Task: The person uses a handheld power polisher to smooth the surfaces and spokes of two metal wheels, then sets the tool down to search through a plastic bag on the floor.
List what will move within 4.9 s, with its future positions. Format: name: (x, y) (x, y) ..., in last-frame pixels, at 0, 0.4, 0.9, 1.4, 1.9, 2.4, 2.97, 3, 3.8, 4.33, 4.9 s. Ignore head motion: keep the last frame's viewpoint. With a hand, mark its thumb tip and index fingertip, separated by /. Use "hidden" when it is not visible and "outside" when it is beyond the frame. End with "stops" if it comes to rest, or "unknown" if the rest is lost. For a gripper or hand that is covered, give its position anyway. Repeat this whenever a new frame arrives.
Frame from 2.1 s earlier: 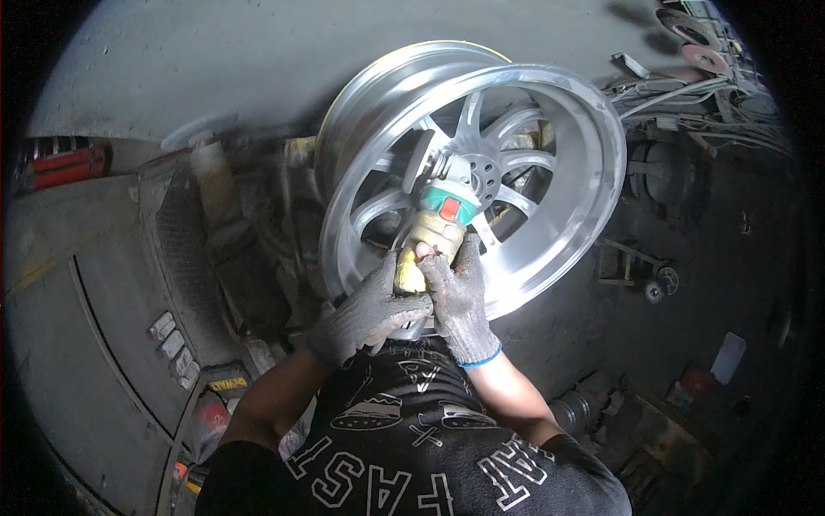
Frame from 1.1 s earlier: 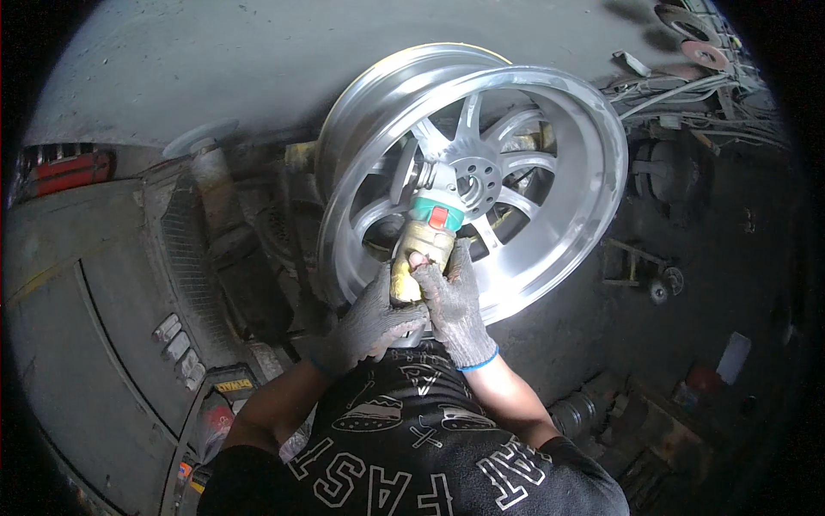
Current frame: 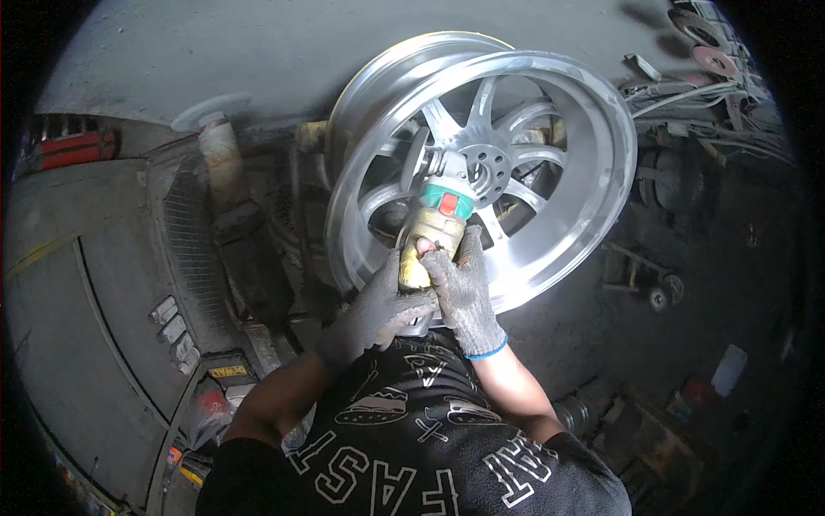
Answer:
green and yellow handheld power polisher: (441, 210) (434, 210) (433, 207) (432, 207) (419, 200) (415, 204) (415, 208) (415, 209) (417, 202) (429, 202) (444, 217)
left hand: (437, 299)/(427, 250) (433, 298)/(420, 251) (437, 294)/(422, 248) (430, 291)/(422, 245) (432, 282)/(407, 244) (431, 283)/(397, 244) (435, 286)/(389, 241) (434, 286)/(389, 241) (431, 279)/(400, 242) (432, 284)/(408, 252) (437, 299)/(434, 252)
right hand: (420, 242)/(436, 226) (417, 241)/(432, 225) (415, 239)/(429, 224) (416, 239)/(433, 221) (417, 235)/(414, 213) (423, 241)/(413, 212) (425, 243)/(410, 216) (425, 243)/(410, 216) (422, 234)/(413, 210) (417, 235)/(424, 215) (427, 246)/(441, 227)

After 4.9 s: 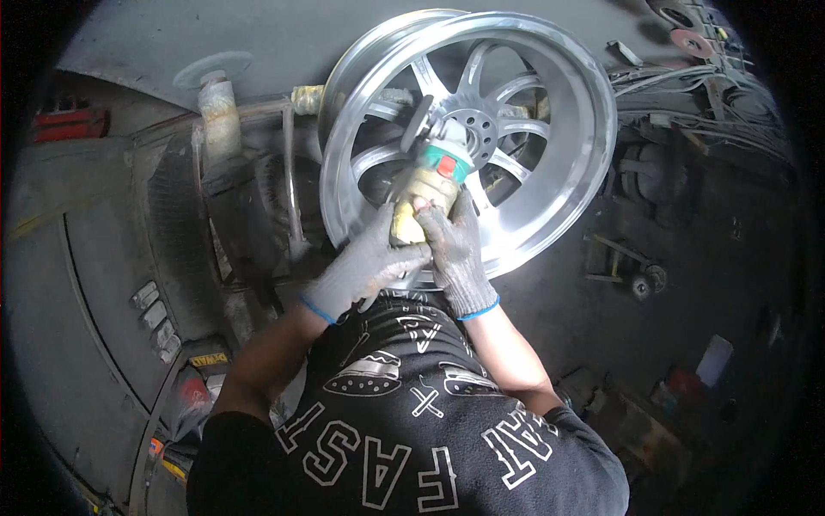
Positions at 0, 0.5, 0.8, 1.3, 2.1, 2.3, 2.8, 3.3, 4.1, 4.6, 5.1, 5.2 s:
green and yellow handheld power polisher: (436, 173) (492, 211) (502, 217) (496, 221) (451, 181) (447, 172) (433, 163) (431, 163) (407, 160) (407, 159) (413, 159) (414, 158)
left hand: (428, 253)/(424, 210) (476, 285)/(447, 223) (483, 287)/(455, 241) (495, 297)/(480, 269) (455, 268)/(448, 232) (447, 263)/(445, 228) (435, 253)/(432, 222) (432, 254)/(429, 218) (427, 249)/(412, 216) (429, 247)/(403, 213) (425, 246)/(416, 213) (424, 246)/(415, 213)
right hand: (419, 199)/(432, 185) (478, 232)/(475, 206) (491, 241)/(484, 216) (484, 246)/(482, 224) (435, 192)/(440, 183) (431, 186)/(438, 172) (414, 173)/(427, 170) (412, 176)/(422, 170) (401, 177)/(400, 167) (401, 176)/(395, 168) (404, 172)/(402, 167) (405, 172)/(403, 167)

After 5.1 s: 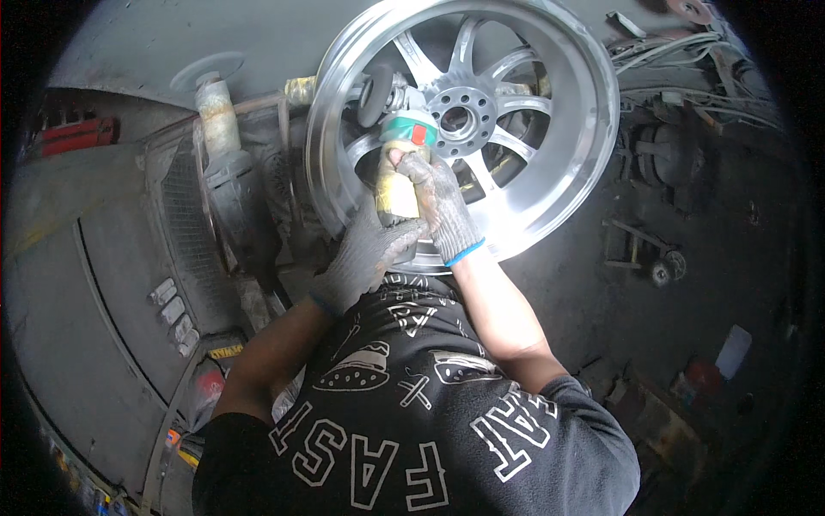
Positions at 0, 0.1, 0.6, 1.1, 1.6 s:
green and yellow handheld power polisher: (405, 141) (406, 139) (416, 142) (432, 147) (435, 163)
left hand: (421, 227)/(412, 194) (421, 228)/(412, 195) (422, 230)/(423, 200) (425, 234)/(429, 211) (439, 253)/(437, 225)
right hand: (395, 153)/(396, 150) (395, 153)/(398, 149) (398, 153)/(407, 153) (411, 155)/(426, 157) (417, 176)/(432, 170)

